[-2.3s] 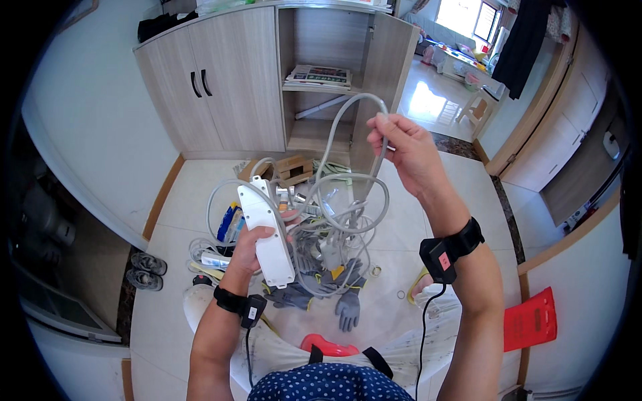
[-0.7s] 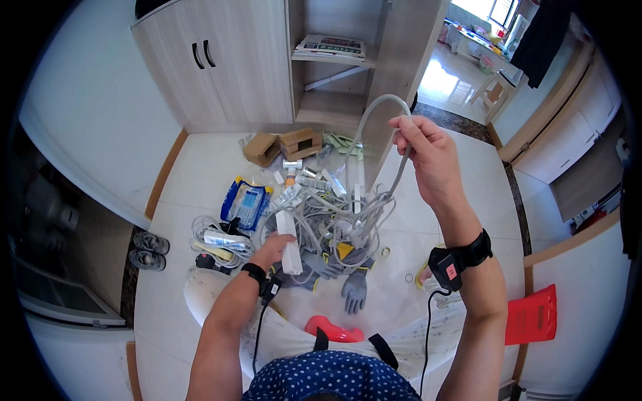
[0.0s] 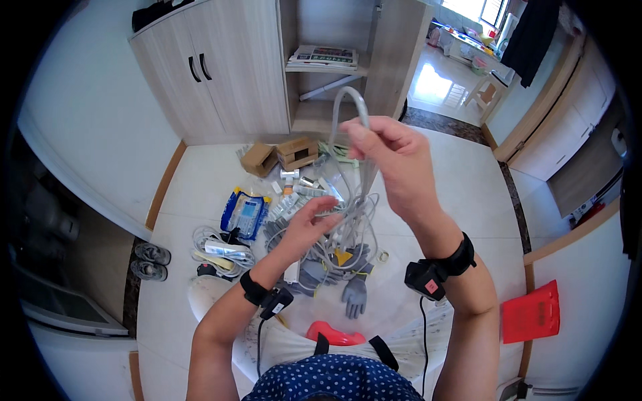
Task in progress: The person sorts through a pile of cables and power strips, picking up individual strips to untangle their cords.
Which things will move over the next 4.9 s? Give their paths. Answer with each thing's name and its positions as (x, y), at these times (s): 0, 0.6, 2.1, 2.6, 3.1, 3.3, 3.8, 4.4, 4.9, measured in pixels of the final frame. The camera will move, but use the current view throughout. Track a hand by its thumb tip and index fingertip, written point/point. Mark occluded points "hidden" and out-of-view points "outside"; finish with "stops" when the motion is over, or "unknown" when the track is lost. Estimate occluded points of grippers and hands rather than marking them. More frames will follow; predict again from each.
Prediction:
thick grey power cord: (365, 150) (389, 140) (461, 192) (414, 206) (436, 192) (436, 196) (409, 231) (410, 225) (422, 234)
left hand: (338, 219)/(334, 200) (328, 211)/(328, 202) (297, 210)/(282, 169) (358, 251)/(346, 237) (344, 237)/(343, 232) (340, 226)/(340, 220) (378, 214)/(380, 203) (344, 209)/(348, 202) (367, 258)/(379, 225)
right hand: (354, 130)/(343, 129) (428, 100)/(397, 95) (471, 133)/(450, 136) (420, 126)/(389, 130) (462, 125)/(439, 129) (457, 131)/(434, 135) (412, 170)/(381, 177) (434, 166)/(399, 172) (410, 158)/(383, 168)

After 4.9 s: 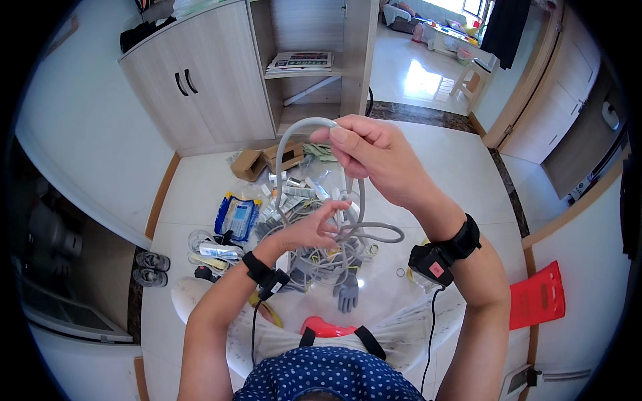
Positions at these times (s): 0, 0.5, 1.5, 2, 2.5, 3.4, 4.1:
thick grey power cord: (361, 198) (326, 196) (238, 185) (230, 177) (280, 175) (337, 145) (299, 138)
left hand: (339, 240)/(350, 209) (342, 215)/(338, 213) (245, 183)/(250, 178) (240, 176)/(247, 171) (293, 181)/(293, 175) (306, 180)/(297, 146) (251, 145)/(263, 146)
right hand: (335, 129)/(319, 143) (341, 156)/(343, 130) (381, 177)/(379, 174) (364, 203)/(364, 188) (316, 182)/(317, 167) (345, 128)/(331, 139) (382, 159)/(373, 160)

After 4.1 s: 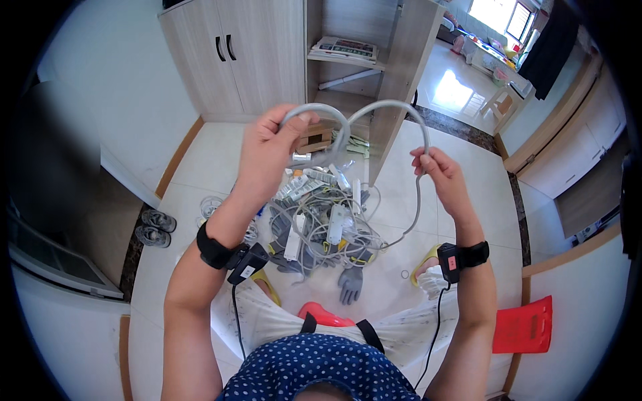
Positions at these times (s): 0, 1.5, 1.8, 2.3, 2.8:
thick grey power cord: (351, 120) (374, 144) (368, 108) (372, 95) (387, 65)
left hand: (307, 115)/(318, 119) (308, 211)/(313, 230) (333, 184)/(353, 161) (349, 133)/(357, 121) (341, 117)/(322, 64)
right hand: (423, 158)/(413, 158) (395, 163)/(372, 166) (392, 165)/(368, 153) (381, 158)/(373, 127) (405, 77)/(375, 77)

